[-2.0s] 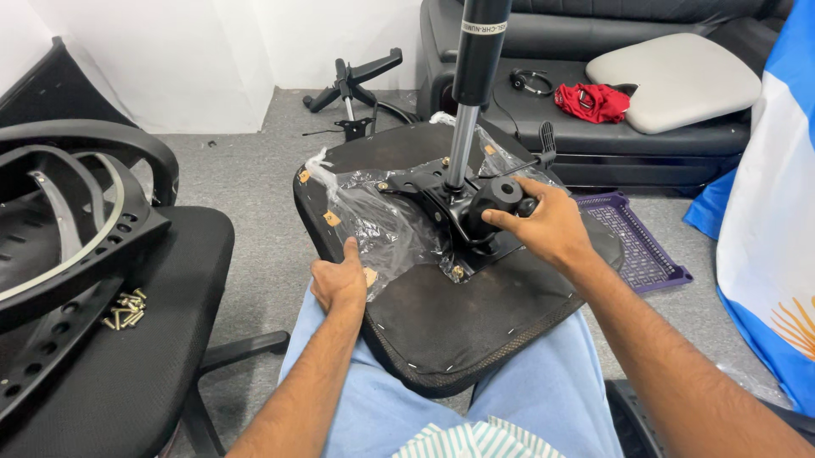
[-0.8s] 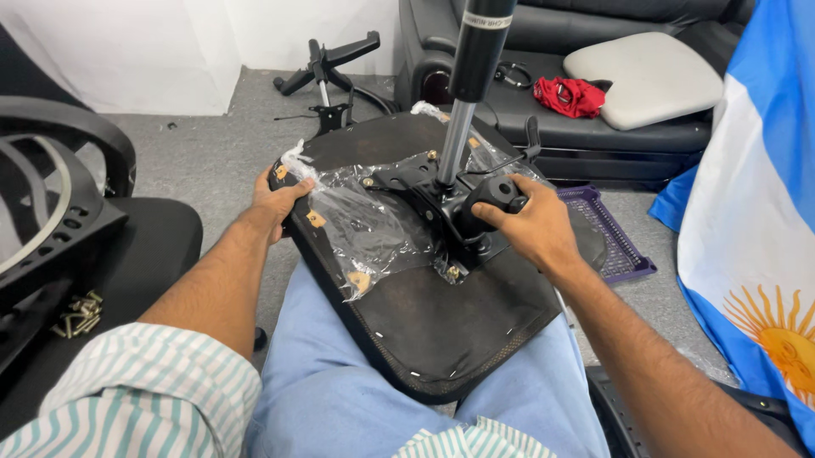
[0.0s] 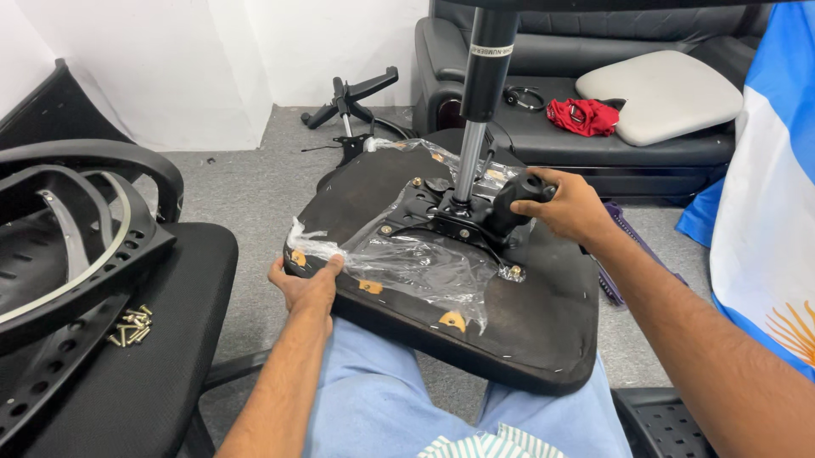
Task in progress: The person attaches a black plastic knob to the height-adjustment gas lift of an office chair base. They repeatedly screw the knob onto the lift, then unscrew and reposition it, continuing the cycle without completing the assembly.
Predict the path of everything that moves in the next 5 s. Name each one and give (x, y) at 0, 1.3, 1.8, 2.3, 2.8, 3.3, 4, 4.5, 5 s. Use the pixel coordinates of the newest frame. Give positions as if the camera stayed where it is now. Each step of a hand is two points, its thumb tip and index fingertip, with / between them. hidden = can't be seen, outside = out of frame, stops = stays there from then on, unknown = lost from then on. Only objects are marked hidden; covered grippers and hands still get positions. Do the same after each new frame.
black office chair seat with gas lift: (446, 254) (460, 251) (470, 254) stops
black-handled screwdriver: (548, 193) (553, 185) (554, 187) (556, 182) (480, 177) (442, 171) (428, 185) (432, 187) (434, 189)
left hand: (341, 262)/(280, 258) (343, 232)/(318, 253) (359, 257)/(321, 278) (357, 251)/(332, 229) (405, 257)/(419, 240) (421, 244)/(421, 236) (419, 247)/(418, 242) stops
right hand: (513, 210)/(525, 172) (518, 204)/(533, 162) (523, 204)/(542, 162) (529, 169)/(542, 158) (485, 162)/(481, 130) (430, 159)/(431, 126) (427, 172)/(424, 127) (425, 165)/(433, 134) (430, 168)/(436, 137)

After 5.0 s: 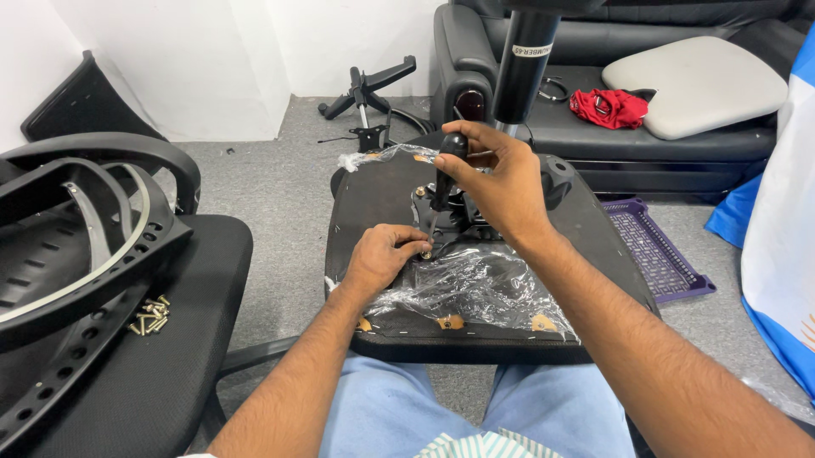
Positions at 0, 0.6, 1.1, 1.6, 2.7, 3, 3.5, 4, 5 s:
left hand: (429, 245)/(428, 240) (430, 244)/(428, 239) (432, 245)/(428, 238) (432, 244)/(429, 238) (428, 230)/(431, 217) (457, 197)/(454, 177) (456, 195)/(452, 184) (457, 196)/(456, 186) (465, 192)/(467, 183)

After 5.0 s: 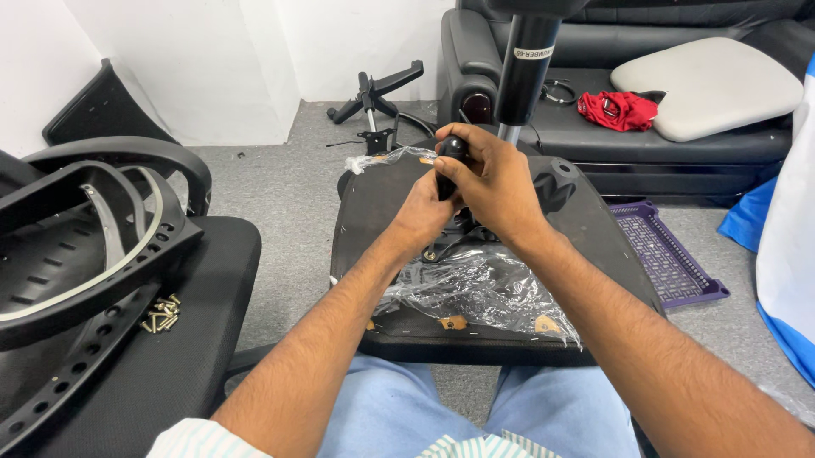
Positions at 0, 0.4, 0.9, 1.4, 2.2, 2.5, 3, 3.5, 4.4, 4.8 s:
black-handled screwdriver: (444, 186) (448, 185) (447, 188) (451, 185) (453, 188) (456, 188) (463, 184) (473, 183) (455, 183) (456, 182)
left hand: (467, 191)/(469, 183) (472, 194)/(471, 197) (477, 194)/(470, 202) (482, 198)/(476, 196) (481, 196)/(476, 201) (483, 205)/(474, 206) (472, 202)/(478, 202) (479, 209)/(478, 214) (464, 201)/(468, 207) (463, 198)/(468, 203)
right hand: (440, 164)/(442, 139) (439, 160)/(451, 135) (437, 170)/(441, 148) (446, 169)/(451, 140) (442, 165)/(457, 150) (449, 164)/(453, 150) (459, 150)/(461, 147) (497, 127)/(488, 148) (464, 123)/(457, 149) (464, 123)/(457, 148)

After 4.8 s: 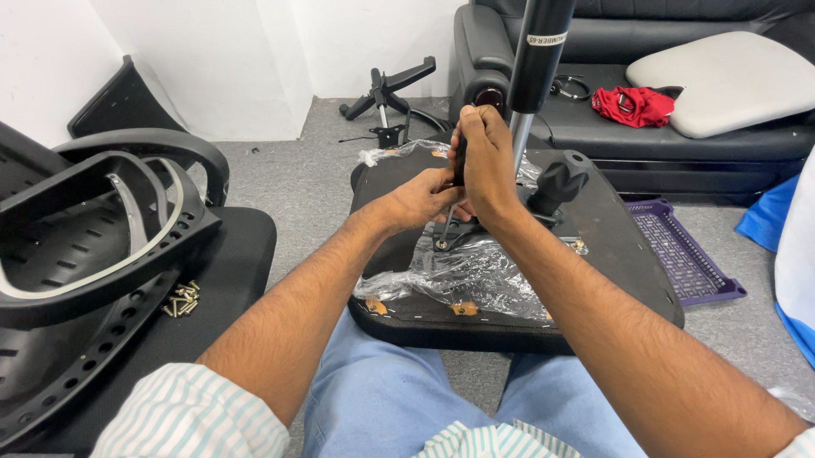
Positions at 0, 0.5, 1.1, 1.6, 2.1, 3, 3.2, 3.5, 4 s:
left hand: (469, 185)/(474, 190) (468, 182)/(471, 189) (467, 183)/(462, 191) (464, 187)/(461, 193) (463, 189)/(458, 190) (458, 183)/(462, 176) (454, 185)/(458, 183) (459, 187)/(461, 187) (464, 191)/(463, 179)
right hand: (470, 108)/(462, 133) (467, 109)/(461, 125) (450, 115)/(447, 137) (457, 119)/(446, 134) (464, 111)/(461, 130) (443, 138)/(456, 114) (447, 143)/(456, 120) (443, 142)/(445, 119) (454, 144)/(463, 112)

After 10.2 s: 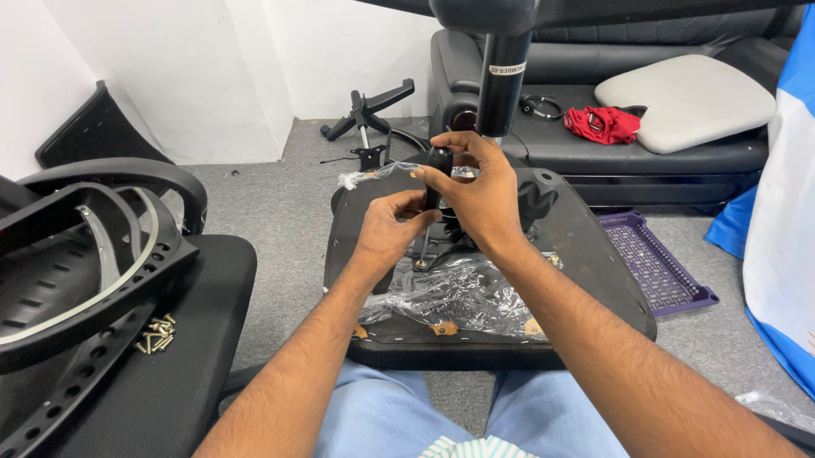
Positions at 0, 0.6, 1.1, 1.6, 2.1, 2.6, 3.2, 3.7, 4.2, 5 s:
right hand: (422, 173)/(438, 145) (420, 170)/(433, 152) (421, 175)/(432, 149) (438, 172)/(433, 142) (439, 167)/(434, 141) (445, 168)/(433, 141) (446, 169)/(432, 153) (438, 166)/(447, 146) (426, 171)/(430, 141) (446, 172)/(432, 140)

